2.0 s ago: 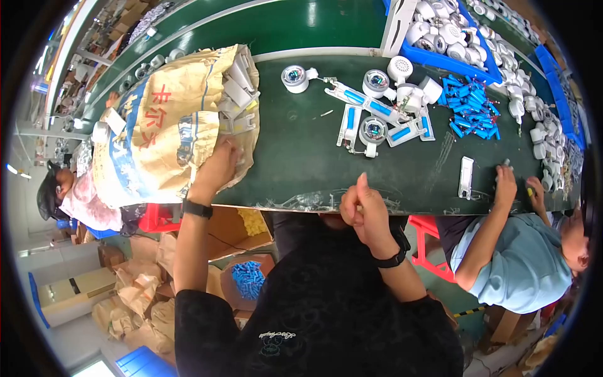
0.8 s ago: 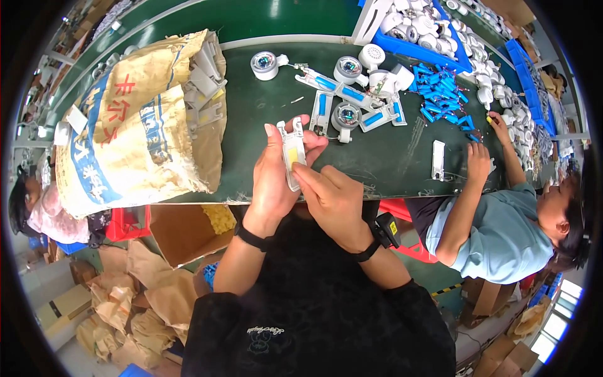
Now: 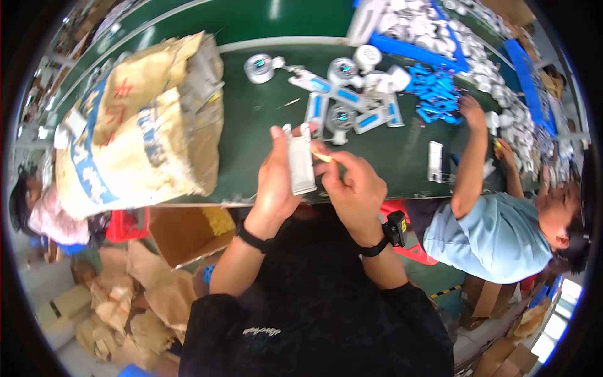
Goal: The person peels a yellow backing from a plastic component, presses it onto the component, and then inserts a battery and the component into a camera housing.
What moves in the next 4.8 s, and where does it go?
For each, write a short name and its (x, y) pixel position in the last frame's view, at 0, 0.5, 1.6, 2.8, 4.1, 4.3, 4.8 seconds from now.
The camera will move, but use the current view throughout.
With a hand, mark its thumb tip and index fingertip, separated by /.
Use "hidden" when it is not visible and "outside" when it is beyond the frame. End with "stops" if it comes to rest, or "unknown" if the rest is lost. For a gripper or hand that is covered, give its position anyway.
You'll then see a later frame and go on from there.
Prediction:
white plastic handle shell: (300, 160) (419, 154) stops
white plastic handle shell: hidden hidden (203, 77) (277, 157) (406, 147) stops
yellow tape backing: (322, 157) (414, 220) hidden hidden hidden hidden hidden
yellow tape backing: hidden hidden hidden (281, 149) (395, 208) hidden hidden
left hand: (272, 129)/(315, 127) (411, 129)/(408, 128) (195, 91)/(192, 86) (269, 153)/(286, 140) (283, 117)/(277, 106) (194, 121)/(191, 101) (239, 114)/(248, 105)
right hand: (330, 162)/(334, 154) (424, 208)/(418, 216) (328, 166)/(305, 174) (291, 171)/(285, 157) (412, 180)/(396, 203) (350, 170)/(339, 190) (304, 174)/(301, 158)

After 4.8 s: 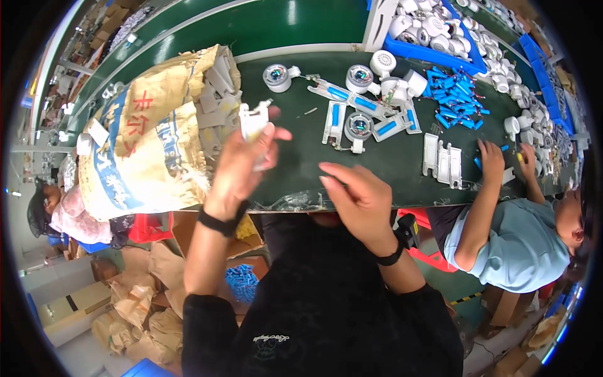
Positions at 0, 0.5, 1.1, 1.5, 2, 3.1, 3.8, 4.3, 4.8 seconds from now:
white plastic handle shell: (254, 132) (299, 164) (298, 167) (302, 168) (308, 168) (410, 160) stops
white plastic handle shell: hidden hidden hidden hidden hidden hidden hidden (217, 103) (276, 160)
yellow tape backing: hidden (299, 168) (298, 172) (302, 172) (307, 171) (398, 241) hidden hidden hidden
left hand: (263, 123)/(273, 113) (268, 141)/(314, 147) (268, 144)/(314, 149) (272, 145)/(317, 150) (277, 145)/(322, 151) (383, 159)/(382, 139) (226, 109)/(218, 91) (230, 100)/(226, 91) (239, 132)/(286, 138)
right hand: (328, 183)/(324, 167) (310, 191)/(304, 179) (311, 194)/(305, 185) (314, 194)/(308, 186) (322, 183)/(319, 178) (413, 229)/(411, 225) (339, 157)/(327, 170) (326, 164)/(317, 165) (288, 184)/(282, 173)

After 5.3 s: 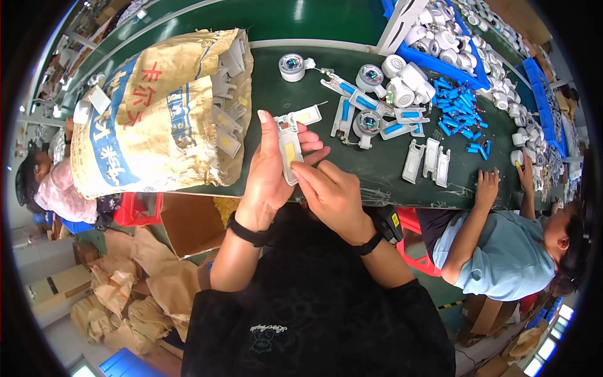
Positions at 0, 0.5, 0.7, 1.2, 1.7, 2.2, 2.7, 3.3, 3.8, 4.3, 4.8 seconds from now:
white plastic handle shell: (289, 149) (309, 154) (413, 157) (459, 172) stops
white plastic handle shell: (304, 116) (304, 116) (304, 116) (304, 116) (304, 121) (315, 164) (318, 168) (318, 170) (428, 178) (473, 175) (473, 175)
yellow tape backing: (290, 153) (360, 162) (416, 228) (421, 250) hidden hidden hidden hidden hidden hidden hidden
yellow tape backing: (303, 117) hidden hidden hidden hidden (310, 156) (315, 159) (317, 163) (442, 238) hidden hidden
left hand: (255, 116)/(302, 129) (296, 112)/(332, 129) (423, 122)/(426, 137) (451, 154)/(453, 143) (302, 132)/(295, 113) (296, 140)/(331, 143) (301, 146)/(325, 135) (303, 148)/(326, 138) (425, 160)/(425, 160) (466, 162)/(468, 148) (224, 79)/(215, 69)
right hand: (300, 175)/(297, 166) (368, 172)/(374, 165) (425, 216)/(421, 220) (420, 242)/(420, 248) (366, 175)/(358, 203) (332, 171)/(329, 161) (322, 181)/(319, 169) (323, 183)/(321, 173) (445, 224)/(438, 230) (440, 230)/(429, 243) (348, 197)/(336, 195)

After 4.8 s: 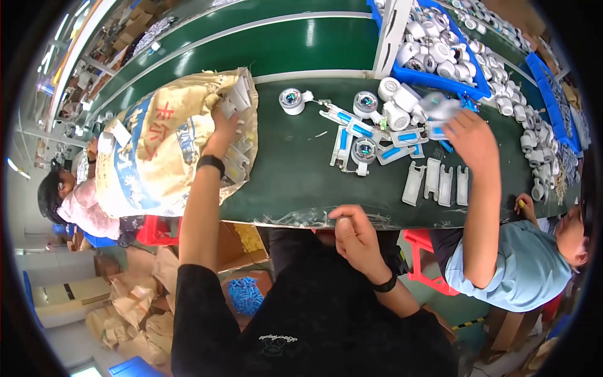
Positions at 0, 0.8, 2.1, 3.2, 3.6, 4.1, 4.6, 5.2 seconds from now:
white plastic handle shell: hidden (288, 184) (299, 186) (374, 206) stops
yellow tape backing: hidden (290, 188) (328, 184) (235, 236) hidden hidden hidden hidden
round white housing with wired battery shell: hidden (343, 119) (343, 119) (343, 119) (343, 119) (343, 119) (343, 118) (289, 130)
round white housing with wired battery shell: (364, 151) (364, 151) (364, 151) (364, 151) (364, 151) (364, 151) (356, 160) (325, 190)
left hand: (234, 113)/(225, 104) (271, 159)/(295, 161) (282, 159)/(305, 163) (260, 278)/(258, 273) (245, 277)/(241, 272) (263, 252)/(261, 238) (348, 132)/(344, 104) (296, 142)/(284, 121)
right hand: (340, 223)/(332, 221) (298, 206)/(296, 194) (335, 195)/(336, 188) (235, 233)/(245, 244) (262, 208)/(260, 220) (274, 251)/(268, 240) (347, 171)/(366, 149) (321, 203)/(333, 175)

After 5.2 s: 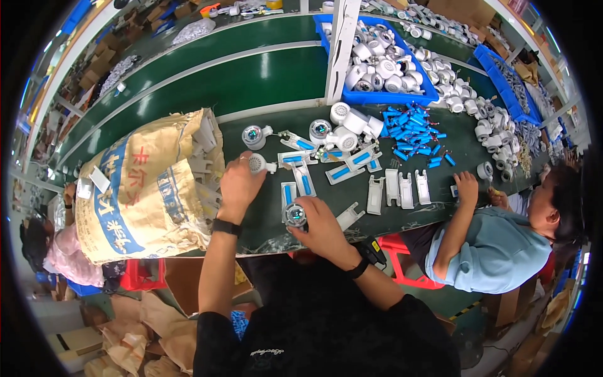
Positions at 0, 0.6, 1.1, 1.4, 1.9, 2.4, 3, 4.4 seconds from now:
round white housing with wired battery shell: (253, 137) (253, 137) (253, 137) (253, 137) (253, 137) (253, 137) (243, 130) (249, 120)
round white housing with wired battery shell: (255, 164) (254, 175) (252, 185) (251, 193) (214, 94) (237, 87) (229, 85) (225, 88)
left hand: (263, 174)/(249, 156) (280, 176)/(282, 172) (269, 178)/(269, 180) (264, 163)/(265, 170) (221, 65)/(224, 71) (242, 70)/(244, 76) (237, 67)/(240, 73) (235, 73)/(238, 78)
right hand: (294, 227)/(301, 200) (338, 195)/(341, 180) (302, 210)/(313, 180) (312, 135)/(312, 123) (288, 138)/(280, 129) (287, 139)/(285, 137) (265, 120)/(262, 117) (267, 109)/(266, 109)

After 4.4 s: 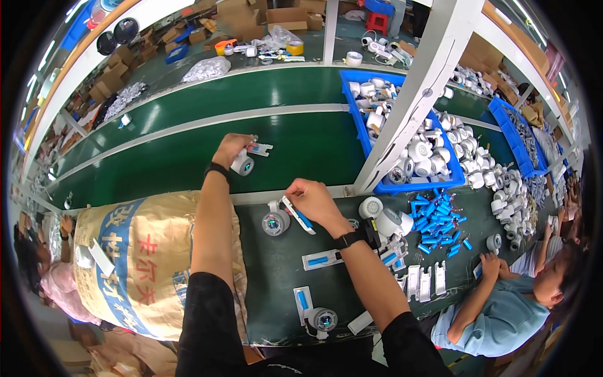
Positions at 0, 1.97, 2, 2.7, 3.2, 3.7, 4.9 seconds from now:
round white housing with wired battery shell: (275, 222) (306, 174) stops
round white housing with wired battery shell: (242, 164) (224, 176) stops
round white housing with wired battery shell: hidden hidden hidden (384, 225) (381, 228) (346, 238) (303, 144)
left hand: (251, 137)/(253, 142) (267, 143)/(260, 133) (273, 148)/(266, 137) (295, 234)/(288, 207) (374, 245)/(383, 216) (351, 255)/(350, 218) (314, 155)/(295, 136)
right hand: (289, 195)/(288, 195) (327, 149)/(331, 141) (325, 146)/(328, 138) (420, 241)/(423, 231) (395, 240)/(388, 219) (405, 241)/(405, 231) (327, 156)/(331, 151)

